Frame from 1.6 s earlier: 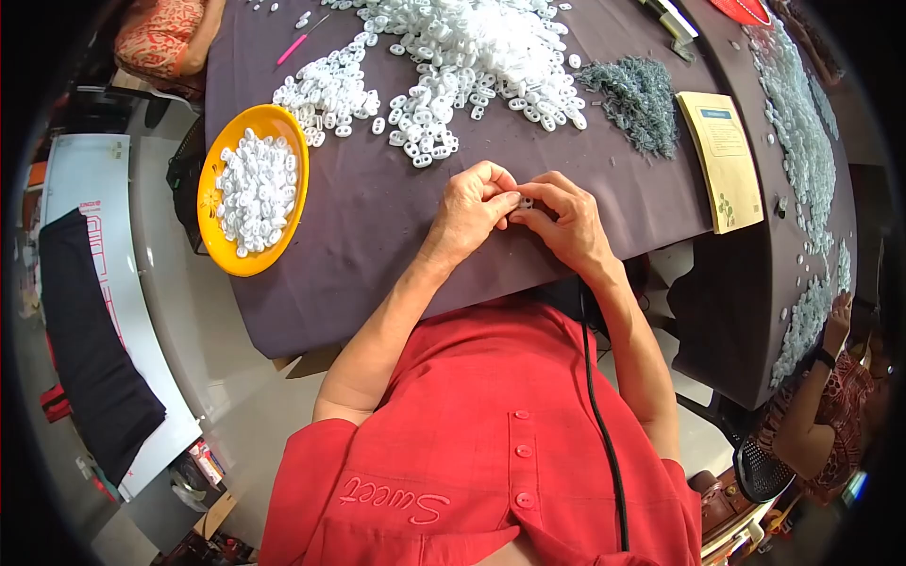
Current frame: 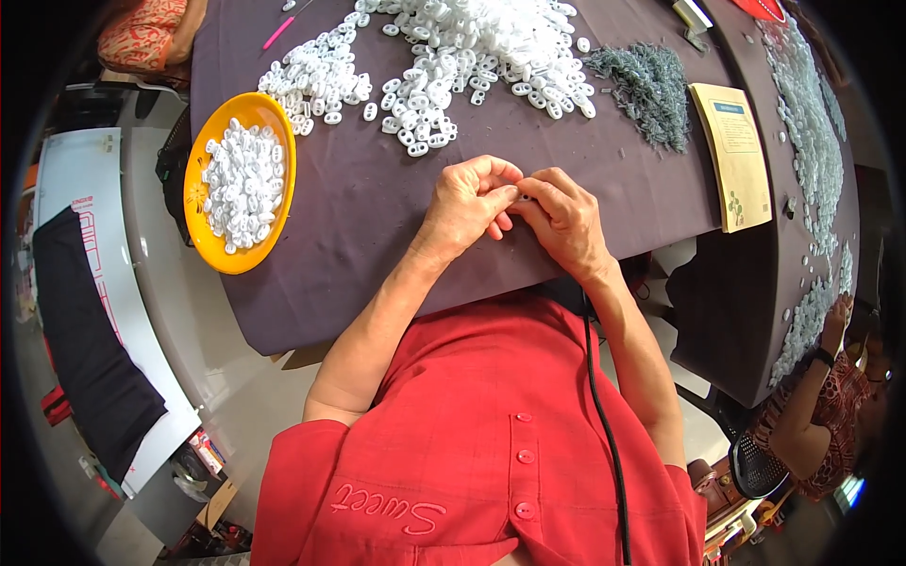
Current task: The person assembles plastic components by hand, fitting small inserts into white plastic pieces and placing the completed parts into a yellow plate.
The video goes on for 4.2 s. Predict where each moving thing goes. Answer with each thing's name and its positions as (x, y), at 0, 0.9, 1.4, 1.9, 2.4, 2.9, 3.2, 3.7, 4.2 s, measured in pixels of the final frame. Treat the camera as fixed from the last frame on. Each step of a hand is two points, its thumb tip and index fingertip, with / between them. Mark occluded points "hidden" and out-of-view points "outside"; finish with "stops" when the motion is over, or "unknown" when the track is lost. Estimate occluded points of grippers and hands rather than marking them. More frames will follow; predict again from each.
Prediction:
white oval plastic piece: (522, 197) (362, 166) hidden hidden hidden hidden hidden hidden hidden
white oval plastic piece: hidden hidden hidden hidden hidden (517, 187) (519, 192) (472, 186) (425, 182)
small grey insert: hidden hidden hidden hidden hidden (526, 187) (524, 193) (529, 195) (430, 174)
left hand: (519, 187)/(521, 181) (351, 160)/(354, 150) (256, 171)/(254, 168) (484, 94)/(474, 94) (490, 124)/(484, 122) (514, 181)/(518, 174) (519, 184)/(525, 179) (524, 190)/(530, 187) (422, 178)/(421, 168)
right hand: (519, 203)/(522, 185) (631, 167)/(632, 162) (625, 153)/(628, 152) (626, 153)/(628, 152) (630, 156)/(631, 153) (540, 188)/(535, 181) (536, 190)/(530, 183) (533, 193)/(536, 183) (462, 146)/(458, 133)

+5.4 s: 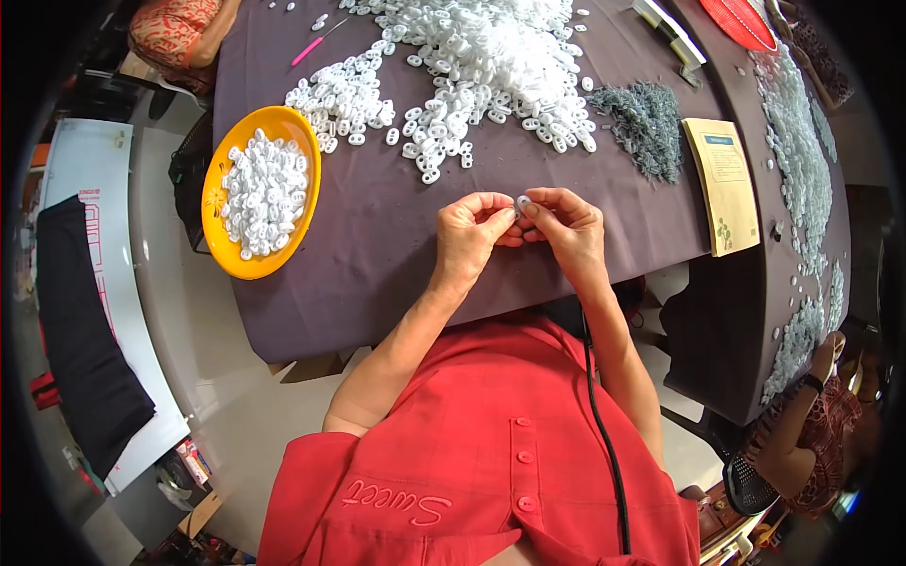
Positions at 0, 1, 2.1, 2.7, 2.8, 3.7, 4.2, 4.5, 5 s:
right hand: (529, 203)/(526, 194) (526, 221)/(529, 190) (525, 226)/(524, 199) (526, 228)/(524, 206) (524, 227)/(524, 206) (531, 223)/(537, 199) stops

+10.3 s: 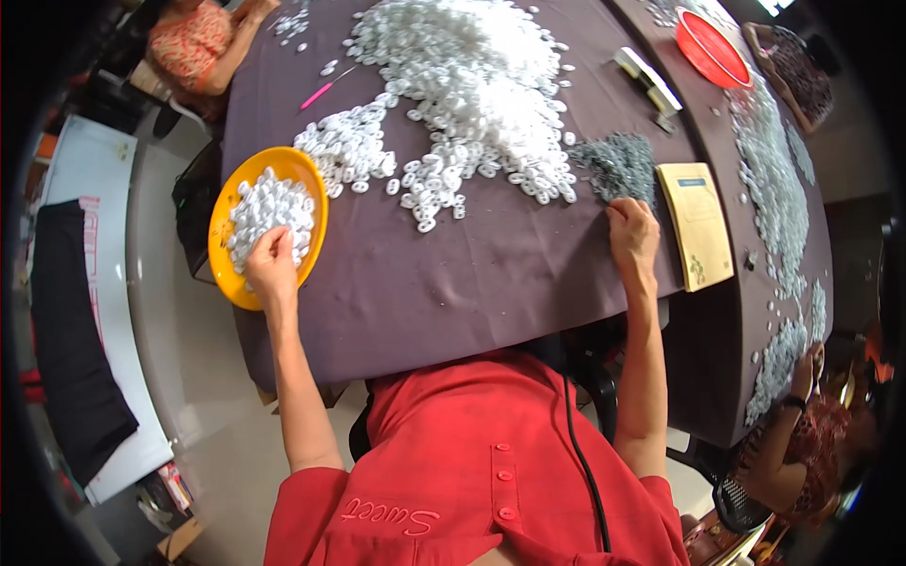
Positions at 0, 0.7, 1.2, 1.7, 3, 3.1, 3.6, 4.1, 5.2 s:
left hand: (287, 233)/(284, 229) (464, 211)/(461, 205) (482, 237)/(478, 238) (478, 249)/(478, 242) (488, 252)/(496, 255) (487, 252)/(495, 256) (488, 252)/(496, 255) (490, 253)/(495, 256) (484, 245)/(489, 247)
right hand: (614, 207)/(616, 204) (587, 236)/(587, 234) (520, 256)/(517, 253) (497, 255)/(496, 244) (501, 256)/(499, 248) (501, 256)/(499, 248) (502, 256)/(501, 248) (503, 258)/(502, 248) (518, 186)/(518, 180)

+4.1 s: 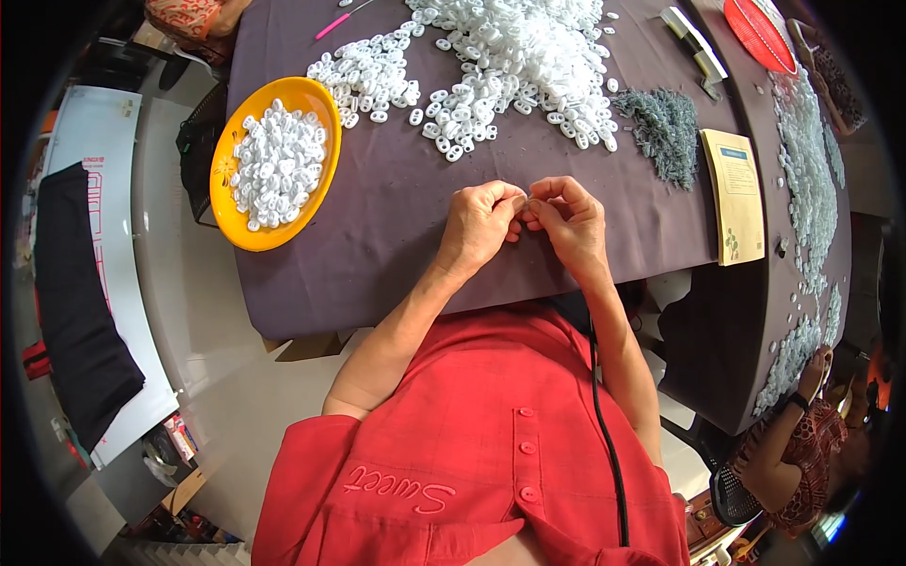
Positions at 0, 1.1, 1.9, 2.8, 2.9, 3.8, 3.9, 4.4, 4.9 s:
white oval plastic piece: hidden hidden (533, 181) (526, 183) (528, 184) (535, 199) stops
right hand: (534, 202)/(534, 191) (556, 128)/(556, 122) (536, 182)/(535, 173) (533, 188)/(529, 174) (535, 189)/(531, 176) (532, 211)/(530, 183) stops

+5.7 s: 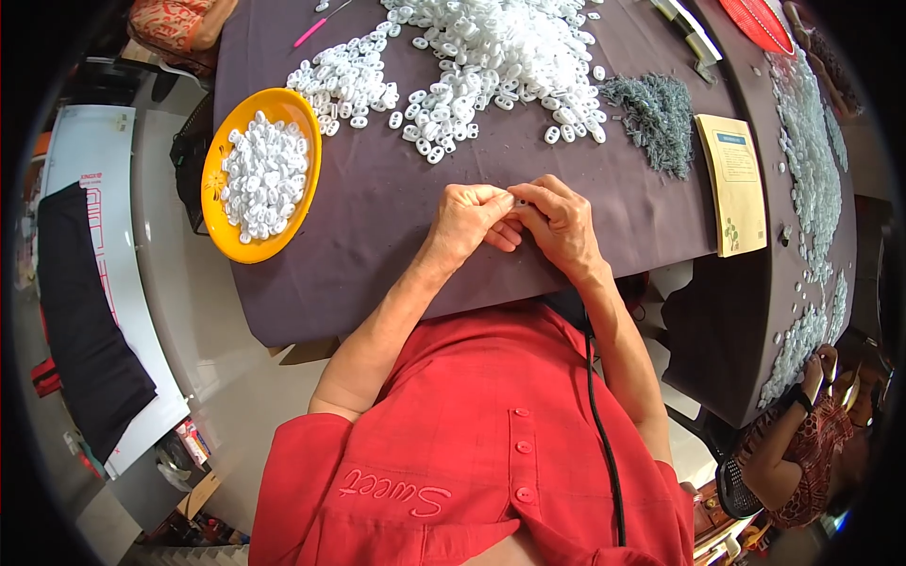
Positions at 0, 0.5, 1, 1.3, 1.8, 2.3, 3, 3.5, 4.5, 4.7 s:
white oval plastic piece: (517, 202) (477, 197) hidden hidden hidden hidden hidden hidden hidden hidden
left hand: (512, 192)/(521, 207) (468, 192)/(475, 196) (270, 169)/(280, 171) (277, 172)/(279, 173) (469, 141)/(466, 131) (476, 131)/(474, 131) (531, 192)/(537, 189) (530, 201)/(538, 195) stops
right hand: (522, 208)/(517, 189) (576, 189)/(574, 174) (620, 118)/(618, 115) (619, 121)/(624, 123) (612, 160)/(610, 156) (583, 189)/(583, 177) (546, 211)/(544, 197) stops

